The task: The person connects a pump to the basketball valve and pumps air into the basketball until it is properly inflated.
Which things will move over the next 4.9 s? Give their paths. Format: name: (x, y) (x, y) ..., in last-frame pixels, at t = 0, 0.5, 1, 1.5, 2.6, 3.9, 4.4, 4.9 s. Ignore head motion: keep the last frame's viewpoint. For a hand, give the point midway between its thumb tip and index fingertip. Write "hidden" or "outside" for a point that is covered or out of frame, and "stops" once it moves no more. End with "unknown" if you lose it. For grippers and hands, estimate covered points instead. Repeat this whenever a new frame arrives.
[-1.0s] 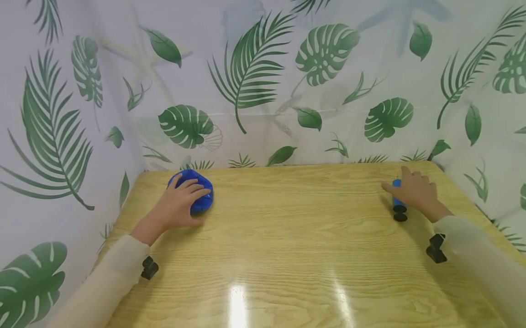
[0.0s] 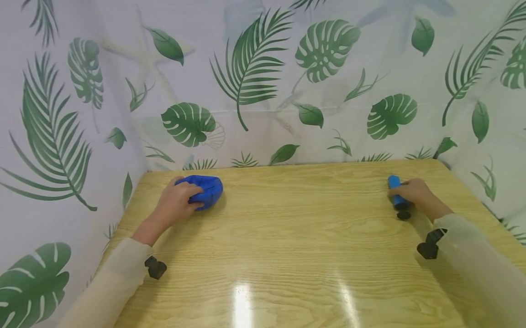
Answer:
deflated blue basketball: (199, 191) (231, 185) (244, 173) (252, 178) (261, 204) (257, 202) (271, 209) (268, 210)
blue hand pump with black plunger: (398, 194) (370, 178) (335, 169) (318, 180) (299, 195) (305, 199) (309, 198) (311, 198)
left hand: (216, 197) (242, 184) (250, 168) (261, 186) (275, 194) (270, 191) (282, 209) (273, 196)
right hand: (394, 187) (367, 170) (333, 163) (315, 175) (299, 189) (303, 193) (308, 192) (310, 192)

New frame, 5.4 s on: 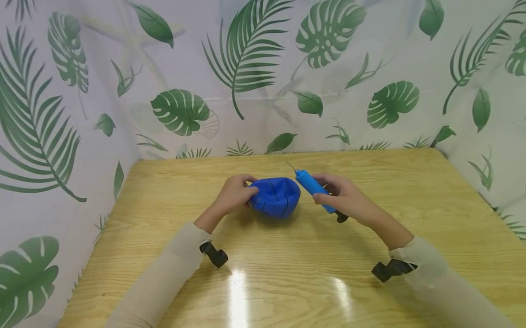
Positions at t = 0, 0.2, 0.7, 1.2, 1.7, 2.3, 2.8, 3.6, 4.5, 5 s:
deflated blue basketball: (275, 197) (269, 190) (265, 184) (269, 184) (274, 186) (268, 187) (265, 188) (264, 190) (240, 158) (218, 166)
blue hand pump with black plunger: (316, 191) (317, 192) (313, 196) (314, 198) (320, 194) (322, 200) (318, 201) (311, 203) (284, 188) (253, 185)
left hand: (267, 185) (261, 181) (263, 180) (279, 194) (284, 179) (289, 188) (292, 195) (289, 201) (266, 172) (239, 174)
right hand: (313, 185) (314, 185) (310, 189) (311, 191) (318, 191) (322, 197) (320, 199) (310, 201) (289, 188) (276, 190)

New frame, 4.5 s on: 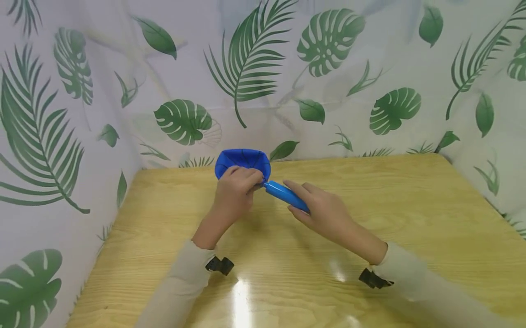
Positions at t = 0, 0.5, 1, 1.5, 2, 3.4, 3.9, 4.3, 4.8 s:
deflated blue basketball: (242, 166) (221, 174) (221, 179) (221, 180) (221, 180) (221, 182) stops
blue hand pump with black plunger: (287, 196) (256, 193) (262, 193) (262, 196) (264, 196) (262, 189) (258, 186) (263, 192) (259, 188)
left hand: (269, 180) (242, 181) (280, 192) (282, 196) (284, 195) (282, 188) (280, 184) (285, 190) (281, 186)
right hand: (293, 195) (279, 197) (282, 193) (282, 203) (286, 200) (291, 186) (301, 185) (283, 190) (308, 182)

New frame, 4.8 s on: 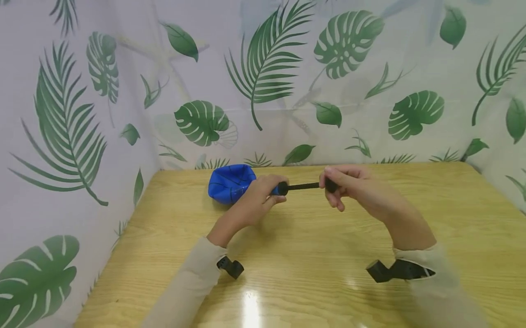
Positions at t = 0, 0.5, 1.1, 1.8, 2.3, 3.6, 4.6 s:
blue hand pump with black plunger: (273, 189) (276, 189) (282, 197) (274, 189) (280, 196) (276, 191) (271, 187)
left hand: (295, 188) (297, 189) (303, 195) (297, 189) (302, 196) (298, 191) (293, 187)
right hand: (324, 182) (319, 188) (306, 196) (324, 195) (300, 197) (305, 191) (333, 188)

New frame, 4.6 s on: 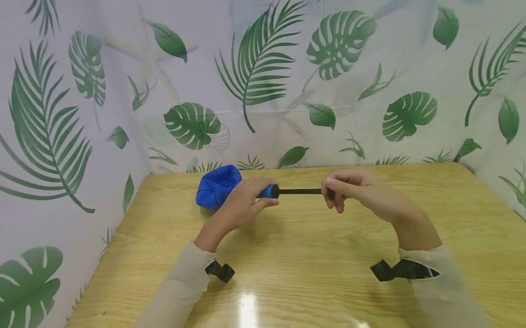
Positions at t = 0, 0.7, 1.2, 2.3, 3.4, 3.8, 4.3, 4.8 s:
blue hand pump with black plunger: (264, 191) (273, 202) (274, 204) (272, 204) (272, 202) (272, 202) (258, 190) (272, 203)
left hand: (286, 191) (295, 200) (294, 202) (295, 203) (294, 200) (293, 200) (281, 189) (294, 200)
right hand: (327, 192) (296, 202) (303, 205) (295, 207) (295, 205) (296, 206) (318, 192) (293, 205)

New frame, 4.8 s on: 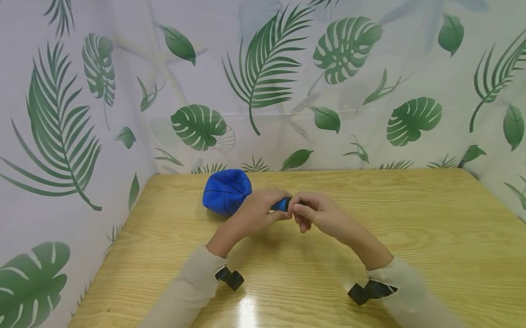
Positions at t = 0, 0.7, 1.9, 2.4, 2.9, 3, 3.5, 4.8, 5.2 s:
deflated blue basketball: (227, 191) (217, 187) (224, 189) (220, 189) (232, 192) (230, 191) (221, 189) stops
blue hand pump with black plunger: (276, 204) (260, 190) (272, 201) (265, 192) (279, 207) (278, 205) (263, 191) (269, 192) (270, 192)
left hand: (298, 202) (284, 192) (293, 200) (288, 192) (302, 204) (302, 204) (286, 191) (291, 191) (292, 191)
right hand: (298, 207) (321, 195) (302, 204) (314, 195) (299, 207) (299, 207) (315, 194) stops

